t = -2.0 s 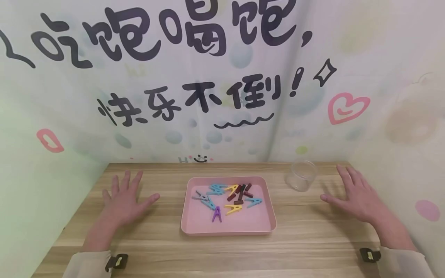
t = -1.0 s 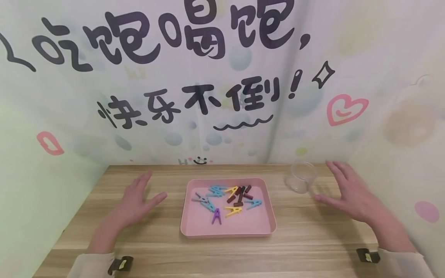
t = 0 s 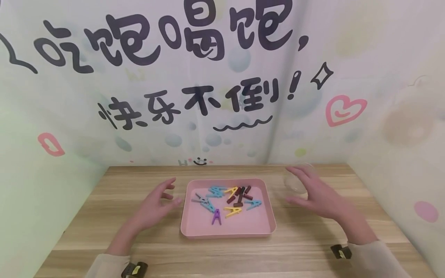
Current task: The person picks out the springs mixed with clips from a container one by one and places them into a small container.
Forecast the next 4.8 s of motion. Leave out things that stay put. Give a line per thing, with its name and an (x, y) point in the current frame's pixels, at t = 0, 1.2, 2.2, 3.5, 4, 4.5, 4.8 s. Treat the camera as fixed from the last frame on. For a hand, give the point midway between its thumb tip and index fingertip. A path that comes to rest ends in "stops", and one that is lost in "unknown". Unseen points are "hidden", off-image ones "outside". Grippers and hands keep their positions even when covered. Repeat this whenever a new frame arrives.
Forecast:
left hand: (179, 188) (184, 198) (185, 201) stops
right hand: (286, 184) (252, 191) (239, 200) (237, 206) (238, 206) (239, 205) (244, 200)

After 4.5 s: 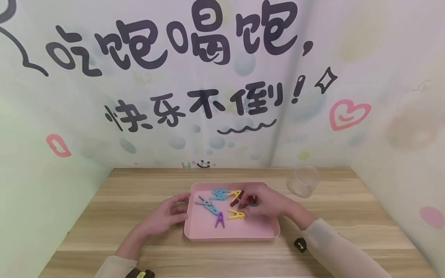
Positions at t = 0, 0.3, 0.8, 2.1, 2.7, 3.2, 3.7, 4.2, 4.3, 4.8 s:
dark brown spring: (243, 206) (248, 202) (264, 191) (305, 170) (305, 194) stops
right hand: (243, 208) (248, 203) (264, 193) (305, 173) (308, 171) (295, 171) (276, 179) (260, 187) (258, 188) (252, 193)

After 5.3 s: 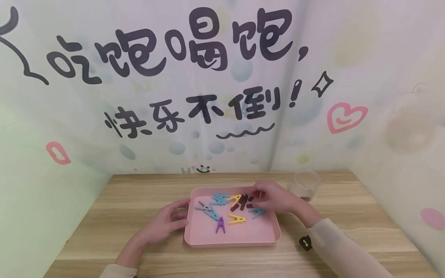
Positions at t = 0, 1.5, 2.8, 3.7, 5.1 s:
dark red spring: (251, 205) (251, 205) (272, 188) (303, 174) (292, 189)
right hand: (250, 201) (249, 208) (271, 191) (301, 178) (295, 168)

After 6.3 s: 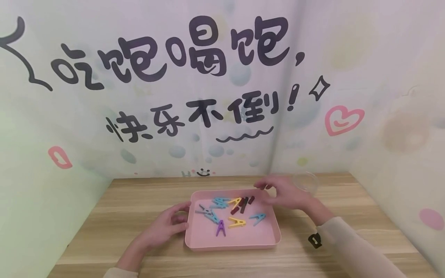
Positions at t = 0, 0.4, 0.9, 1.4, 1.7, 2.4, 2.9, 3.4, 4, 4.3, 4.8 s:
dark brown spring: (243, 209) (243, 209) (243, 209) (243, 209) (243, 211) (243, 212) (247, 210) (253, 204) (267, 198) (275, 196) (288, 191)
right hand: (257, 193) (248, 201) (241, 207) (242, 210) (242, 213) (243, 213) (245, 213) (254, 205) (266, 200) (275, 198) (288, 194)

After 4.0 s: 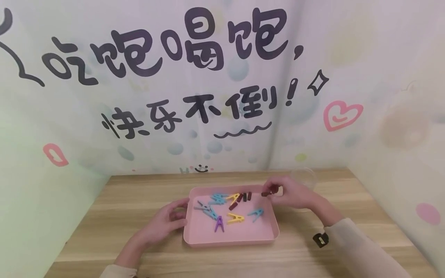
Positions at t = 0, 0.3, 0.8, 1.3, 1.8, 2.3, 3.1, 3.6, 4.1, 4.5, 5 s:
dark brown spring: (266, 194) (273, 192) (286, 186) (299, 178) (305, 173) (299, 188) stops
right hand: (265, 196) (273, 194) (286, 189) (299, 182) (304, 176) (302, 170) (284, 173) (264, 184) (253, 193) (246, 198) (245, 200)

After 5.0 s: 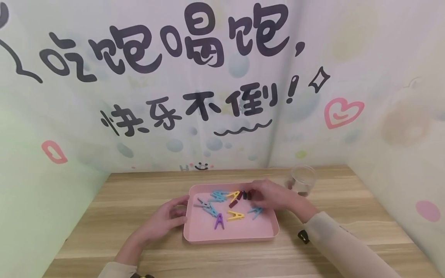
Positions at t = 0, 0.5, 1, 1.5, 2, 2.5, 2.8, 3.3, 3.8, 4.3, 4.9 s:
dark brown spring: (250, 195) (249, 198) (247, 205) (248, 201) (252, 199) (261, 195) (266, 192) (280, 185) (293, 177) (302, 172) (299, 188)
right hand: (246, 198) (246, 200) (246, 207) (247, 205) (252, 202) (261, 197) (267, 195) (280, 188) (294, 180) (302, 175) (303, 168)

